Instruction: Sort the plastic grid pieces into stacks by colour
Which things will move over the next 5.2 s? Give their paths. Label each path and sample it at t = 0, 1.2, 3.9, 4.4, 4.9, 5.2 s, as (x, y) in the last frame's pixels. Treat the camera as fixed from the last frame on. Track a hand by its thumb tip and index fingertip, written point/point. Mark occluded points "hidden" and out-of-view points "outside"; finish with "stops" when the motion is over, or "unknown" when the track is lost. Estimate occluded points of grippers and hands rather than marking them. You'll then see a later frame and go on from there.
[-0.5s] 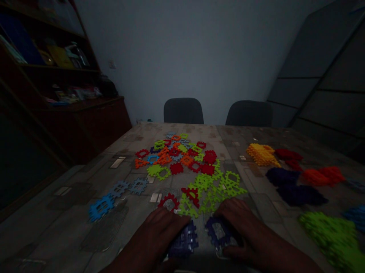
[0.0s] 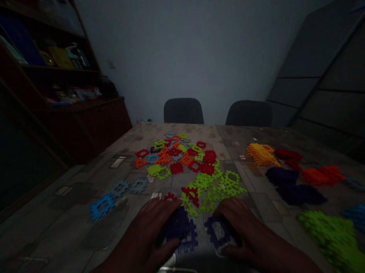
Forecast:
stack of purple square grid pieces: (180, 230) (183, 236) (248, 196) (267, 187) (293, 187) (292, 187)
purple square frame pieces: (219, 231) (221, 234) (334, 194) (314, 190) stops
left hand: (176, 237)/(180, 204) (182, 251)/(189, 216) (239, 199)/(249, 181) (266, 192)/(269, 172) (296, 198)/(296, 173) (294, 196)/(293, 173)
right hand: (227, 254)/(215, 220) (229, 255)/(218, 225) (337, 202)/(329, 190) (317, 201)/(305, 186) (325, 190)/(312, 176) (321, 191)/(308, 180)

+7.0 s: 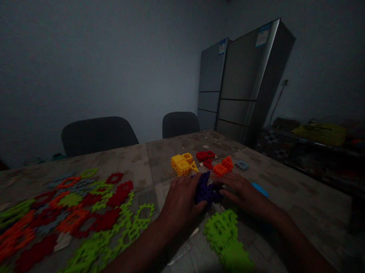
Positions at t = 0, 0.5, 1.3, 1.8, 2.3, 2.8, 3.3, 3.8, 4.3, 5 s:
left hand: (201, 202)/(203, 176) (197, 210)/(202, 187) (207, 190)/(211, 188) (207, 193)/(201, 174) (203, 201)/(201, 179) (201, 200)/(200, 181) (194, 204)/(198, 199) (191, 206)/(194, 208) (196, 216)/(196, 189) (195, 214)/(196, 189)
right hand: (221, 192)/(212, 187) (217, 194)/(210, 190) (210, 198)/(206, 190) (208, 194)/(204, 190) (222, 181)/(215, 179) (221, 184)/(214, 179) (214, 199)/(208, 194) (214, 200)/(209, 195) (223, 198)/(211, 184) (222, 201)/(210, 186)

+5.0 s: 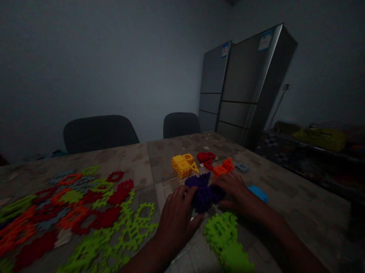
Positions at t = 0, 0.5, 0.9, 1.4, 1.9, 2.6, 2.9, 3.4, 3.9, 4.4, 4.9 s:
left hand: (195, 214)/(197, 189) (196, 214)/(198, 187) (191, 213)/(191, 187) (176, 199)/(181, 184) (176, 205)/(186, 203) (179, 192)/(185, 177) (178, 204)/(185, 190) (188, 213)/(196, 199) (183, 224)/(191, 203) (189, 220)/(194, 199) (183, 221)/(188, 204)
right hand: (222, 203)/(211, 187) (222, 202)/(211, 186) (223, 201)/(210, 186) (223, 198)/(211, 182) (220, 193)/(212, 186) (214, 201)/(206, 188) (215, 200)/(206, 188) (216, 201)/(205, 187) (218, 193)/(212, 192) (220, 192)/(217, 197) (227, 201)/(211, 184)

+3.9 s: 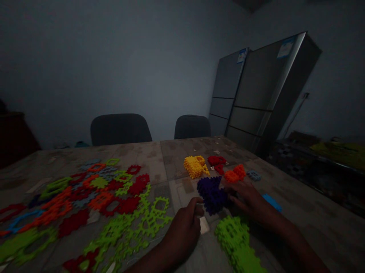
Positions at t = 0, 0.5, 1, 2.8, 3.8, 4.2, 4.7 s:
purple square frame pieces: hidden hidden (231, 197) (218, 208) stops
left hand: (194, 222)/(202, 203) (200, 219)/(205, 200) (195, 218)/(199, 203) outside outside outside outside
right hand: (230, 197)/(224, 195) (232, 196)/(229, 200) (238, 206)/(222, 188) unknown

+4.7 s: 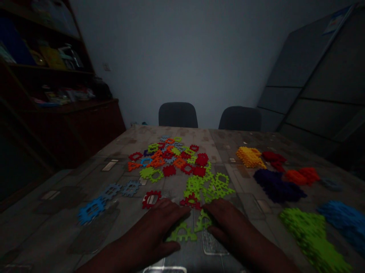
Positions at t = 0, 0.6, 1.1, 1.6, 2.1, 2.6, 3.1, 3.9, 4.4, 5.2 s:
green triangle grid piece: (183, 233) (184, 238) (189, 240) (188, 240) (184, 239) (184, 239) (184, 240) (184, 240) stops
green triangle grid piece: (203, 222) (185, 235) (189, 237) (188, 237) (184, 236) hidden hidden hidden hidden hidden
green triangle grid piece: hidden (211, 194) (211, 194) (212, 197) (213, 192) (188, 231) (185, 235) (184, 237) (184, 237) hidden
green triangle grid piece: hidden hidden hidden hidden hidden (222, 188) (222, 188) (211, 195) (202, 201) (185, 240)
left hand: (174, 249)/(190, 212) (171, 214)/(181, 200) (182, 250)/(196, 232) (183, 253)/(196, 227) (175, 225)/(186, 212) (172, 215)/(182, 211) (177, 251)/(186, 213) (176, 257)/(189, 220) (179, 225)/(187, 210) (187, 227)/(182, 218)
right hand: (215, 230)/(201, 211) (192, 247)/(186, 221) (227, 197)/(217, 191) (218, 207)/(217, 207) (221, 196)/(217, 200) (199, 228)/(198, 234) (198, 232)/(194, 234) (217, 203)/(216, 196) (209, 210)/(213, 209) (198, 231)/(194, 227)

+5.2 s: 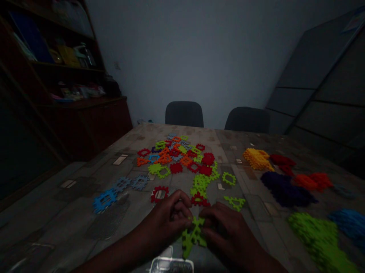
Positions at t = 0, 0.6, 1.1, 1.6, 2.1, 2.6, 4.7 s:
green triangle grid piece: (236, 203) (236, 203) (228, 199) (224, 212) (221, 214) (219, 216) (194, 227)
left hand: (195, 223)/(190, 213) (184, 266)/(196, 207) (186, 247)/(199, 216) (190, 248)/(199, 216) (189, 223)/(197, 209) (190, 218)/(199, 219) unknown
right hand: (205, 227)/(201, 223) (208, 239)/(208, 238) (233, 211)/(228, 206) (232, 216)/(227, 216) (225, 210)/(224, 208) (217, 212)/(217, 214) (204, 220)/(197, 215)

